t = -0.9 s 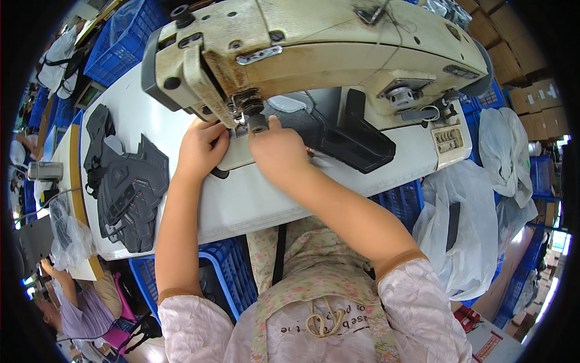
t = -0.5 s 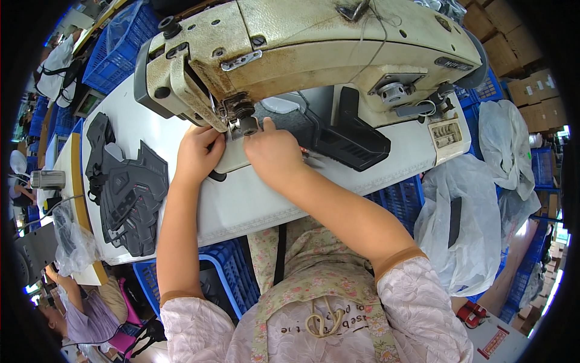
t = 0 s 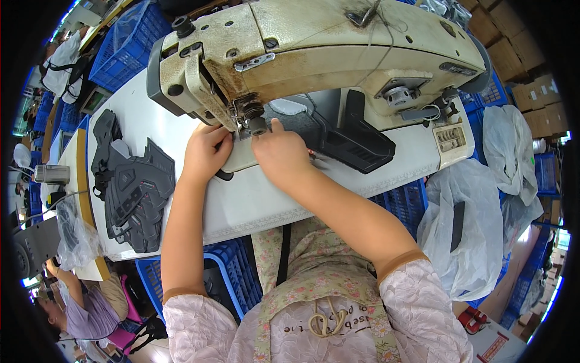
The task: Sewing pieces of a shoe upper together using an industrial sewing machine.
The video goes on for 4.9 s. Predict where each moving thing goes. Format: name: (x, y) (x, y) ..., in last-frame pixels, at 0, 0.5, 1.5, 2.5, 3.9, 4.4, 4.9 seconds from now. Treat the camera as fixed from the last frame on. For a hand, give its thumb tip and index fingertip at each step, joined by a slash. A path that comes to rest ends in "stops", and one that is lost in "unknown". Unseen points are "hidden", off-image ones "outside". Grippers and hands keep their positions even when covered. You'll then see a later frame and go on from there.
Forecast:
dark gray shoe upper: (322, 125) (318, 122) (321, 132) (182, 105) (203, 83) stops
left hand: (228, 139)/(230, 133) (226, 139)/(230, 127) (231, 142)/(233, 137) (216, 117)/(213, 113) (214, 111)/(208, 106) stops
right hand: (265, 147)/(263, 133) (331, 160)/(327, 152) (476, 43)/(479, 55) (343, 126)/(325, 114) (292, 97)/(286, 87) (266, 94)/(265, 89) (274, 93)/(273, 81)

